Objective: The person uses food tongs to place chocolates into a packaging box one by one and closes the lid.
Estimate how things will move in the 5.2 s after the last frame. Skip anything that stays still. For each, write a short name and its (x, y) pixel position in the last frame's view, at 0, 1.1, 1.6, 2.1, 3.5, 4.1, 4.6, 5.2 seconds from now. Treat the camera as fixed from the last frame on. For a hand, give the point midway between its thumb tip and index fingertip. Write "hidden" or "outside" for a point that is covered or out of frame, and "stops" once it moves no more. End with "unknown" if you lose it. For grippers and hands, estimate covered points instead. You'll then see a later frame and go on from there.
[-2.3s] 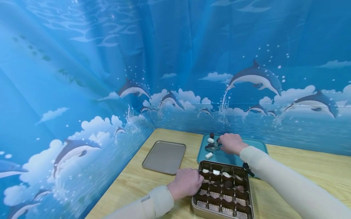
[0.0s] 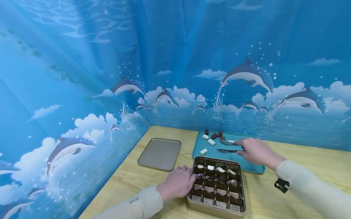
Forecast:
metal food tongs: (233, 147) (240, 143) (242, 144) (246, 155) (227, 152) (215, 147) (215, 147) (227, 151)
ridged white chocolate: (231, 142) (231, 143) (232, 143) (231, 154) (235, 194) stops
rectangular white chocolate: (204, 151) (204, 151) (204, 151) (204, 151) (204, 151) (204, 151) (205, 151) (214, 153)
right hand: (234, 148) (243, 145) (247, 146) (251, 157) (231, 152) (220, 147) (220, 147) (234, 150)

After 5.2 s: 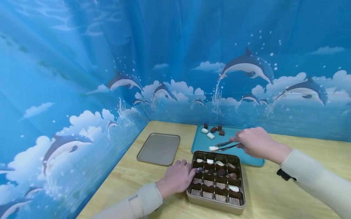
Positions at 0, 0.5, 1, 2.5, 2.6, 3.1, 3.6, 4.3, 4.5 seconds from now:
metal food tongs: (227, 145) (234, 166) (234, 167) (221, 138) (222, 138) (229, 142) (230, 142) (228, 161) (226, 168)
rectangular white chocolate: (213, 148) (219, 170) (221, 185) stops
rectangular white chocolate: (211, 136) (211, 136) (211, 136) (211, 136) (212, 137) (218, 142) (218, 141) (213, 161) (210, 168)
right hand: (233, 145) (241, 164) (240, 166) (226, 140) (227, 140) (234, 145) (235, 145) (235, 162) (232, 170)

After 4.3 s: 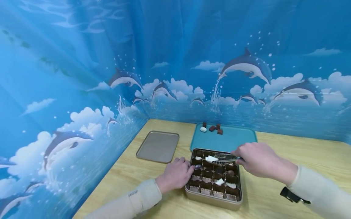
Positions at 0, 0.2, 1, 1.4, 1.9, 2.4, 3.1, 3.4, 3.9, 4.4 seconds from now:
metal food tongs: (227, 159) (224, 165) (225, 147) (219, 133) (212, 130) (210, 129) (218, 136) (220, 145) (213, 167) (221, 153)
rectangular white chocolate: (211, 159) (209, 166) (206, 178) stops
oval white chocolate: (203, 129) (203, 129) (203, 129) (203, 129) (203, 129) (202, 129) (206, 136) (205, 145) (196, 170) (193, 175)
right hand: (233, 159) (230, 167) (230, 147) (223, 135) (217, 134) (217, 132) (223, 137) (224, 146) (217, 167) (226, 154)

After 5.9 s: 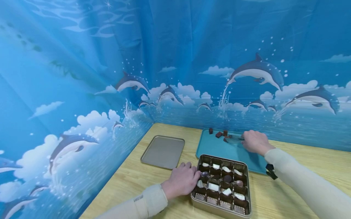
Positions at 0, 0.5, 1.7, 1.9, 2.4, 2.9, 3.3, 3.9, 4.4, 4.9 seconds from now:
metal food tongs: (236, 139) (245, 146) (261, 196) (261, 201) (251, 164) (242, 140) (237, 132) stops
square brown chocolate: (226, 139) (232, 145) (239, 194) (239, 208) stops
right hand: (241, 141) (249, 147) (270, 199) (271, 203) (257, 167) (248, 142) (241, 135) stops

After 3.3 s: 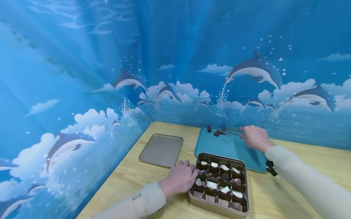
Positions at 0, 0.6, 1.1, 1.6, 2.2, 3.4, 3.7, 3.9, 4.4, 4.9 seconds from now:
metal food tongs: (235, 131) (233, 129) (234, 129) (233, 131) (239, 137) (240, 188) (238, 181) (236, 166) (231, 141) (226, 136)
small brown chocolate: (224, 131) (224, 131) (224, 131) (224, 132) (227, 137) (223, 189) (223, 201) stops
right hand: (239, 133) (236, 131) (237, 132) (237, 133) (245, 138) (249, 190) (246, 182) (242, 168) (236, 143) (231, 137)

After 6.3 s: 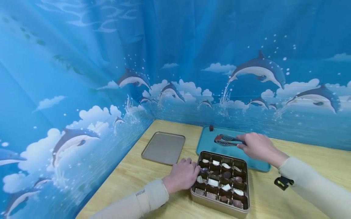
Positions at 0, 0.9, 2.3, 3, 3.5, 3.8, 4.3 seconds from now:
metal food tongs: (230, 141) (229, 184) (223, 135) (219, 129) (217, 129) (217, 129) (221, 132)
rectangular brown chocolate: (218, 139) (212, 184) (211, 195) stops
right hand: (236, 142) (237, 187) (227, 137) (224, 134) (223, 131) (225, 130) (227, 132)

